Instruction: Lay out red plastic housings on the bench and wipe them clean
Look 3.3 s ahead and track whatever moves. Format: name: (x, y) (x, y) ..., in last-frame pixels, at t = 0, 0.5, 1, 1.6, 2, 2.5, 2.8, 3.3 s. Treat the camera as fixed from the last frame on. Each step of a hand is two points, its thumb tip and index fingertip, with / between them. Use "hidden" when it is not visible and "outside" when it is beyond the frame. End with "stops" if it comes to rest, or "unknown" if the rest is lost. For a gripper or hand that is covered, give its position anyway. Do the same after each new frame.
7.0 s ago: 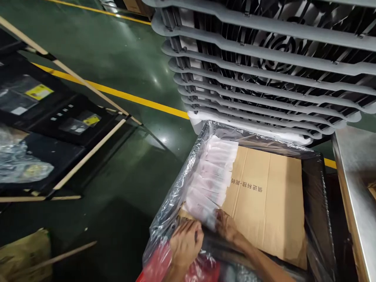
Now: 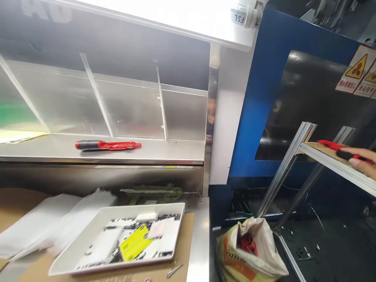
small metal nail clipper: (175, 270) (175, 270) (175, 270) (175, 270) (175, 270) (175, 270) (175, 270) (169, 281)

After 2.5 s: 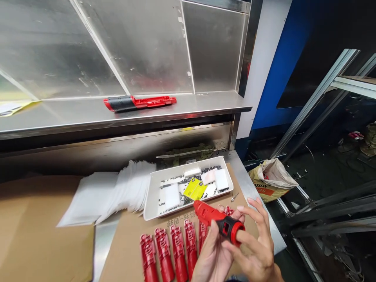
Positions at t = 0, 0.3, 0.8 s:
red and black plastic housing: (218, 220) (208, 202) (185, 207)
left hand: (217, 223)/(226, 209) (225, 209)/(224, 196) (180, 211)/(189, 204)
right hand: (233, 235)/(233, 242) (251, 230)/(246, 221) (233, 193)/(236, 192)

